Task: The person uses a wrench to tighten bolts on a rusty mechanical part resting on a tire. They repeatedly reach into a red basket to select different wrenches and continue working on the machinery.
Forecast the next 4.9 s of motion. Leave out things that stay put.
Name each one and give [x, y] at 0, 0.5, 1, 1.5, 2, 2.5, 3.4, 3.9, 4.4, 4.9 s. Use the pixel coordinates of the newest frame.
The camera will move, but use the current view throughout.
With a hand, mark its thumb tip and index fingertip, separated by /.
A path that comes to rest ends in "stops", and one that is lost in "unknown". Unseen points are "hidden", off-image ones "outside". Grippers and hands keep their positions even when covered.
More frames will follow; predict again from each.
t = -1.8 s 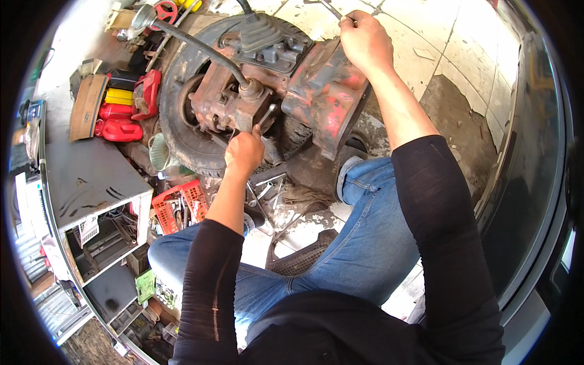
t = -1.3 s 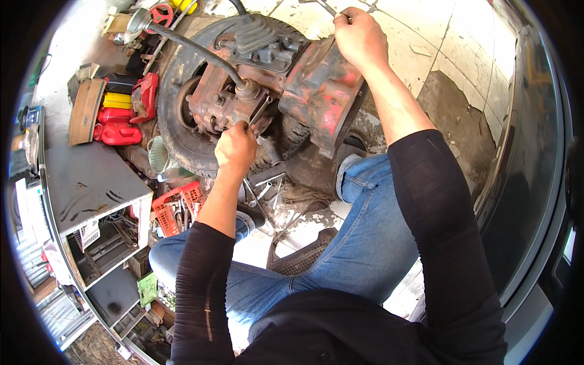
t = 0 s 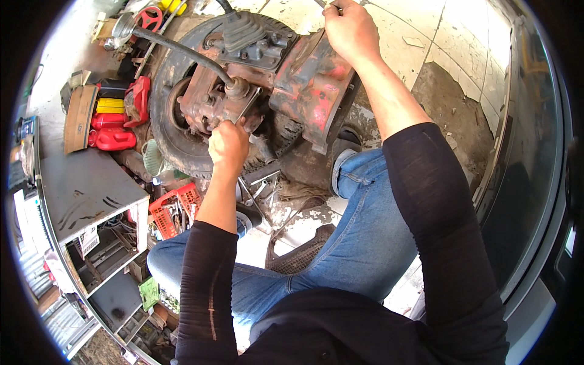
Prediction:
silver ring wrench: [245, 110] [239, 106] [246, 110] [246, 110] [249, 110] [247, 109] [249, 109] [250, 122] [234, 97] [237, 86]
left hand: [242, 119]/[232, 132] [238, 112]/[225, 124] [242, 119]/[231, 133] [246, 120]/[237, 136] [247, 121]/[236, 142] [245, 121]/[234, 141] [245, 122]/[226, 137] [245, 137]/[242, 145] [227, 101]/[214, 108] [221, 83]/[215, 82]

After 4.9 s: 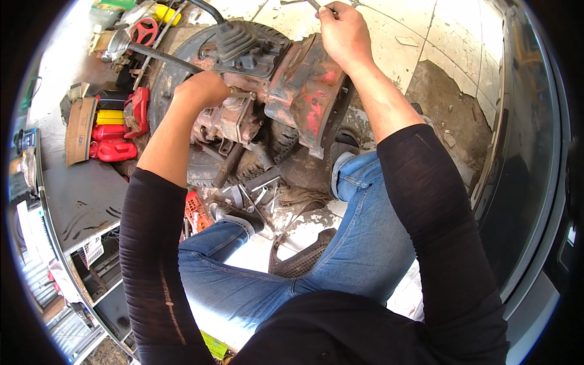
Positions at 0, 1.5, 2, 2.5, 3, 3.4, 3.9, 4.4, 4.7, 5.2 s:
silver ring wrench: [234, 95] [246, 93] [243, 90] [240, 86] [246, 89] [233, 79] [237, 82] [247, 81] stops
left hand: [217, 92]/[212, 92] [230, 80]/[226, 76] [231, 76]/[221, 71] [226, 70]/[220, 66] [230, 76]/[224, 71] [226, 72]/[212, 58] [232, 75]/[218, 64] [242, 69]/[236, 53] [245, 66]/[242, 49] [238, 68]/[231, 50]

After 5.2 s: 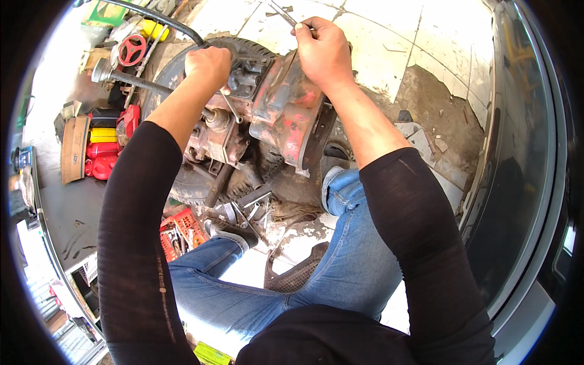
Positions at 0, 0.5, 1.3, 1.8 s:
silver ring wrench: [227, 100] [224, 111] [217, 127] [226, 138]
left hand: [221, 90]/[214, 71] [214, 99]/[203, 90] [210, 132]/[190, 138] [222, 149]/[208, 165]

